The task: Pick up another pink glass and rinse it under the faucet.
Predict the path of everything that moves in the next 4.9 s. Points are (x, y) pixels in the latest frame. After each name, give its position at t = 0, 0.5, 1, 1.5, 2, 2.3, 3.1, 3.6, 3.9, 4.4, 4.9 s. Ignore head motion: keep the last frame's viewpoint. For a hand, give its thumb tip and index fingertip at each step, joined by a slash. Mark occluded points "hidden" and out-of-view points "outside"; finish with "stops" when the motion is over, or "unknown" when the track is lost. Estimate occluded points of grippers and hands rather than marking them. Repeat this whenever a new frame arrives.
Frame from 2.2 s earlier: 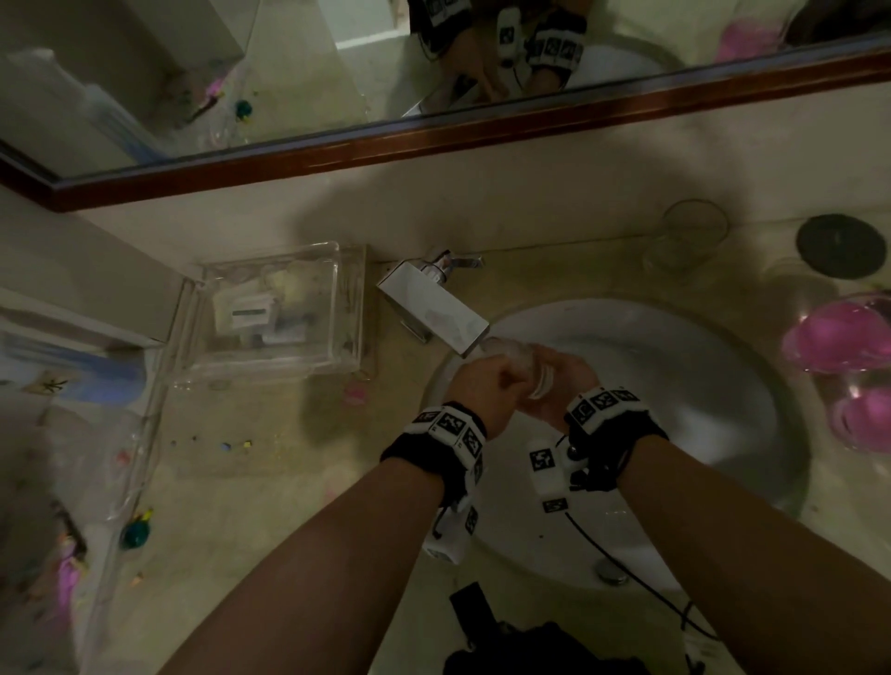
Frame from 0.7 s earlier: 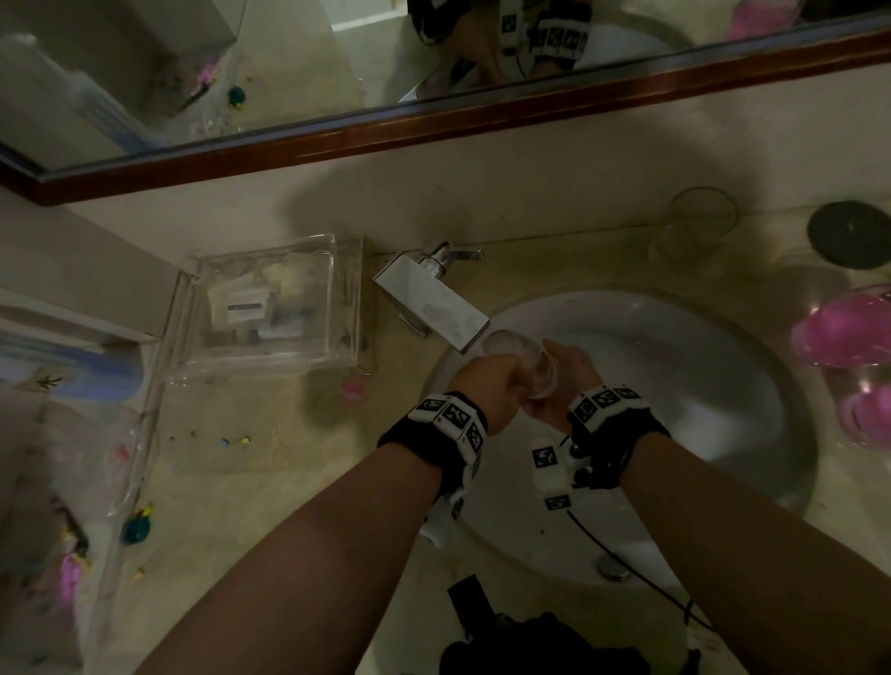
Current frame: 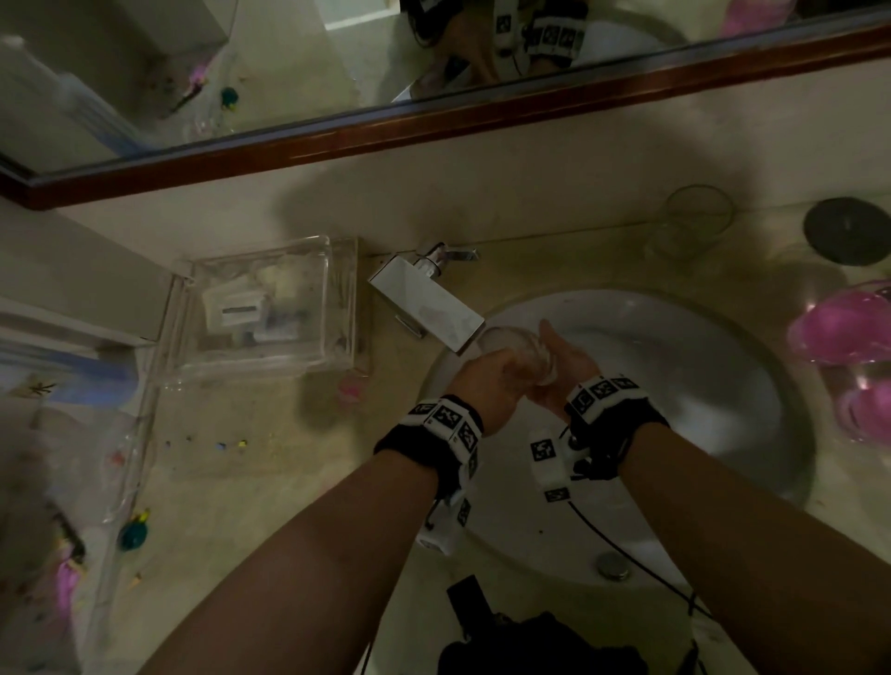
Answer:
clear drinking glass: (515, 355) (516, 352) (516, 353) (515, 361) (499, 363) (497, 362) (495, 371) (492, 368) (492, 362) (490, 359) (495, 366)
left hand: (527, 374)/(526, 369) (528, 368)/(531, 371) (525, 365)/(522, 365) (527, 356)/(520, 359) (501, 350)/(508, 356) (503, 345)/(504, 365) (481, 357)/(491, 359) (482, 355)/(492, 364) (480, 349)/(493, 351) stops
right hand: (543, 321)/(516, 355) (538, 335)/(520, 344) (534, 357)/(521, 356) (522, 330)/(521, 355) (510, 349)/(515, 349) (506, 327)/(503, 361) (494, 336)/(500, 363) (497, 332)/(503, 352) (489, 337)/(491, 344) (492, 333)/(498, 355) (484, 353)/(496, 348)

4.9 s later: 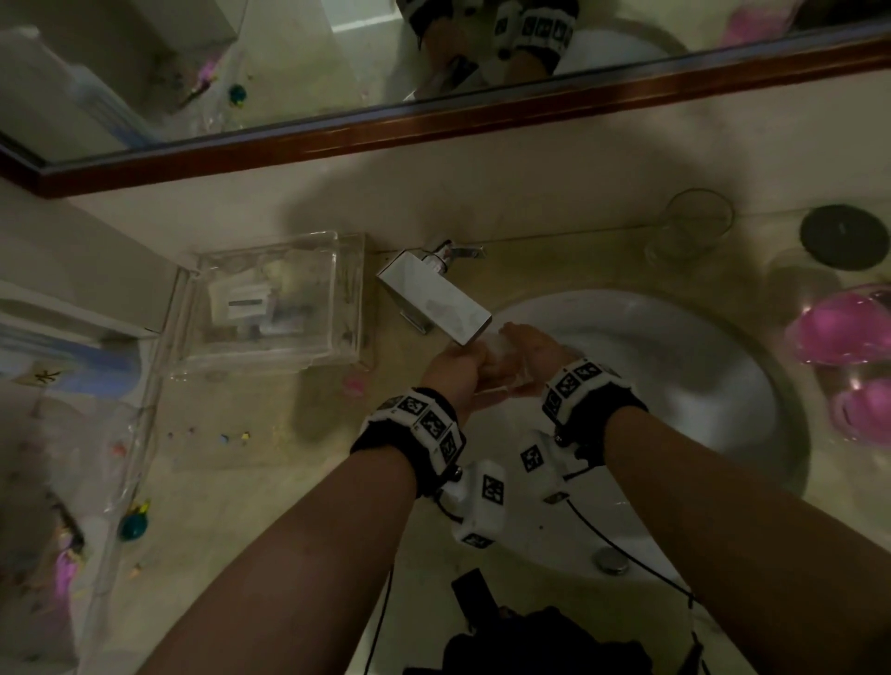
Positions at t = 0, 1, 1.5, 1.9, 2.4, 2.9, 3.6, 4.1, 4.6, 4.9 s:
clear drinking glass: (498, 362) (491, 369) (477, 367) (482, 367) (481, 367) (486, 360) (486, 365) stops
left hand: (481, 348)/(494, 352) (502, 358)/(486, 345) (482, 353)/(465, 343) (472, 339)/(472, 353) (473, 336)/(475, 351) (481, 333)/(483, 352) (499, 358)/(472, 335) (500, 353)/(478, 344) (500, 352)/(479, 340) (495, 344)/(486, 345)
right hand: (488, 348)/(500, 345) (496, 339)/(511, 373) (481, 337)/(481, 364) (490, 345)/(489, 341) (482, 349)/(480, 351) (494, 344)/(492, 337) (492, 319)/(495, 371) (495, 328)/(504, 361) (502, 329)/(505, 367) (504, 340)/(501, 357)

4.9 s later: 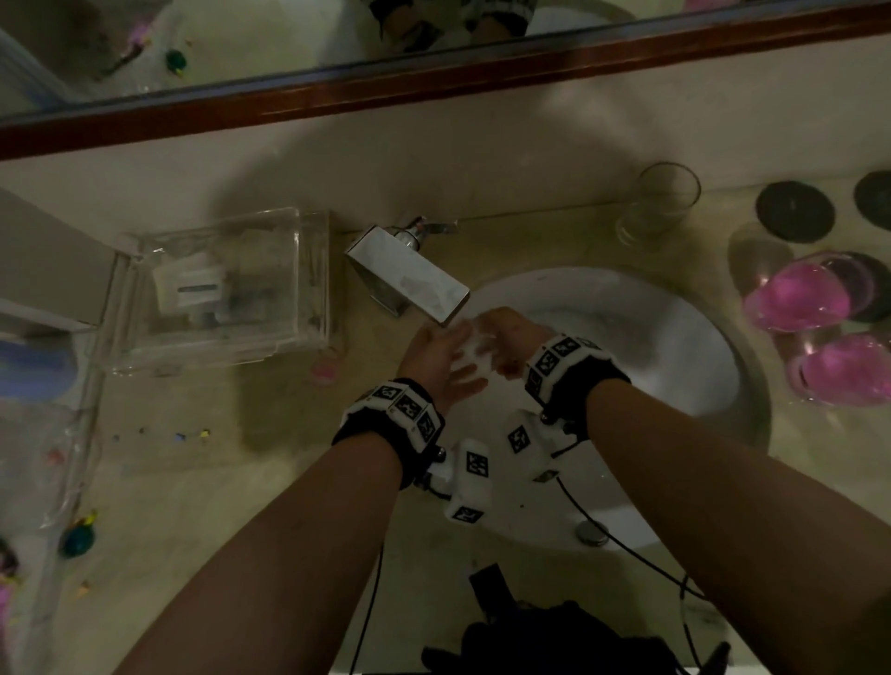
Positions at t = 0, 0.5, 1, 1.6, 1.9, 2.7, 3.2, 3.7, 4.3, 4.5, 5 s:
clear drinking glass: (471, 345) (469, 347) (480, 340) (475, 335) (476, 334) (475, 340) (469, 335) (479, 337) (511, 380) (531, 380) (590, 307)
left hand: (472, 324)/(463, 325) (475, 328)/(458, 316) (495, 342)/(466, 315) (503, 342)/(466, 314) (511, 333)/(473, 312) (465, 322)/(464, 321) (489, 341)/(448, 316) (500, 340)/(453, 315) (491, 331)/(515, 348) (508, 334)/(533, 352) (534, 269)/(603, 305)
right hand: (480, 319)/(479, 336) (478, 311)/(480, 341) (488, 317)/(497, 319) (493, 317)/(484, 327) (493, 316)/(476, 329) (478, 303)/(485, 299) (473, 308)/(477, 319) (489, 302)/(492, 310) (520, 330)/(522, 350) (538, 344)/(546, 346) (548, 321)/(600, 226)

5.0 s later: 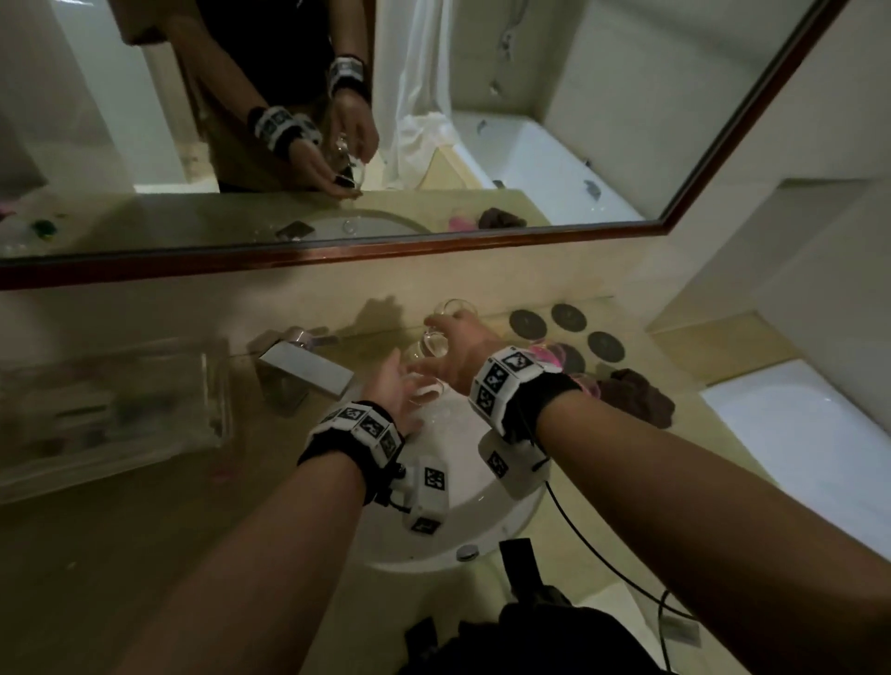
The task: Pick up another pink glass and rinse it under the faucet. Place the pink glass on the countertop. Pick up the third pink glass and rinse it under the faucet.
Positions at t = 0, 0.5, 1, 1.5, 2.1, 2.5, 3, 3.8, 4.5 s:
clear drinking glass: (429, 356) (482, 332) (515, 334) (503, 330) stops
pink glass: (544, 356) (544, 356) (544, 356) (544, 356) (544, 356) (547, 360) (546, 363) (449, 359) (402, 404)
left hand: (396, 348)/(437, 365) (467, 319)/(487, 329) (534, 333)/(520, 316) (519, 340)/(516, 322) (518, 341)/(512, 318) (560, 368)/(552, 334) (558, 370)/(552, 350) (474, 360)/(441, 325) (415, 420)/(414, 411)
right hand: (410, 363)/(426, 319) (486, 341)/(485, 307) (566, 338)/(560, 319) (560, 331)/(552, 318) (551, 330)/(546, 316) (572, 331)/(563, 320) (585, 342)/(576, 329) (460, 349)/(449, 361) (414, 384)/(407, 403)

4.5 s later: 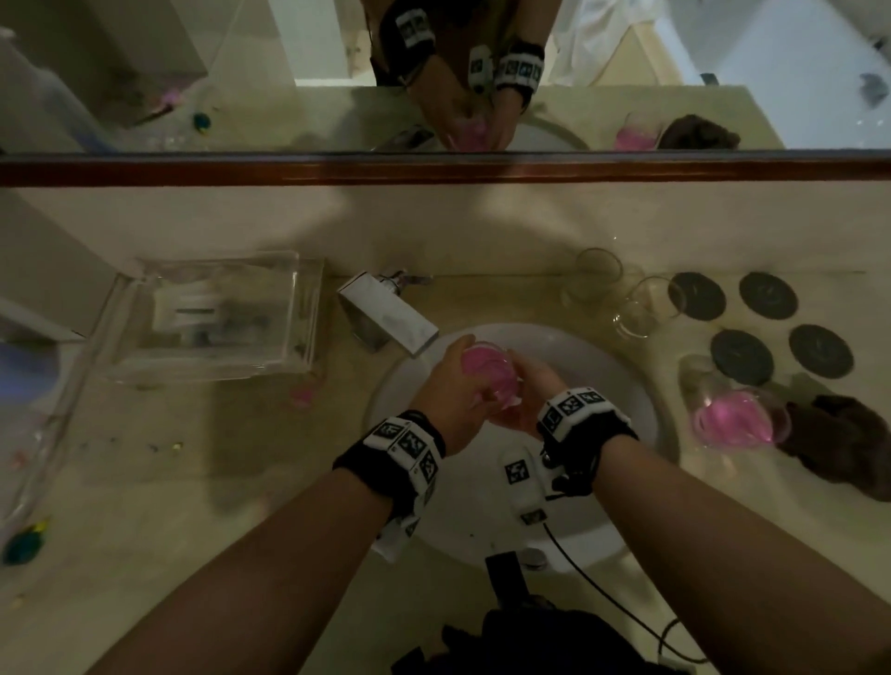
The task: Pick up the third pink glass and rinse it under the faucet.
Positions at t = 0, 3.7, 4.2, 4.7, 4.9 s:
pink glass: (491, 376) (453, 385) (455, 383) stops
left hand: (500, 403)/(503, 389) (454, 405)/(457, 400) (467, 402)/(466, 397) (452, 403)/(460, 396) (464, 395)/(472, 390)

